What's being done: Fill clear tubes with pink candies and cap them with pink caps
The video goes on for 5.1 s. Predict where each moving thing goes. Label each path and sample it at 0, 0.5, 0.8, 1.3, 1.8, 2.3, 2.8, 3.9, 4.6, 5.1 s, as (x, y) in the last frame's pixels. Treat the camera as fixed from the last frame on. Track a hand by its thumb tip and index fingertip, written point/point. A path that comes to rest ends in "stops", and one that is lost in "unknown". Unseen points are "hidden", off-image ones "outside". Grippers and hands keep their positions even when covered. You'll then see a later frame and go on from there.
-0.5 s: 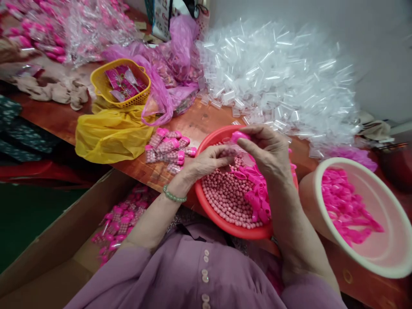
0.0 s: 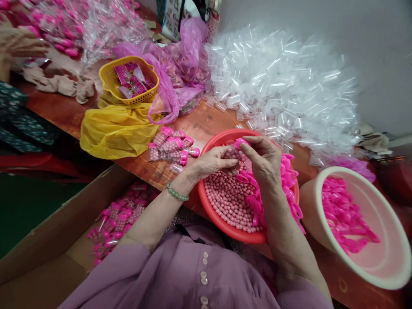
clear tube of pink candies: (232, 154) (230, 153) (229, 153) (231, 154) (231, 154) (229, 156) (227, 157) (138, 193) hidden hidden
pink cap: (240, 143) (236, 144) (234, 145) (237, 145) (234, 141) (232, 144) (230, 144) (141, 183) hidden hidden
left hand: (247, 164)/(239, 162) (249, 161)/(237, 160) (246, 159)/(235, 159) (243, 160)/(237, 159) (240, 152)/(236, 156) (238, 153)/(235, 159) (229, 131)/(240, 149) (139, 172)/(142, 185) (215, 160)/(216, 157) (229, 146)/(230, 149)
right hand: (239, 144)/(243, 140) (236, 143)/(240, 142) (234, 142)/(238, 143) (236, 144)/(240, 144) (220, 163)/(232, 135) (219, 164)/(228, 139) (220, 161)/(228, 133) (239, 157)/(236, 156) (240, 175)/(237, 177) (242, 161)/(241, 159)

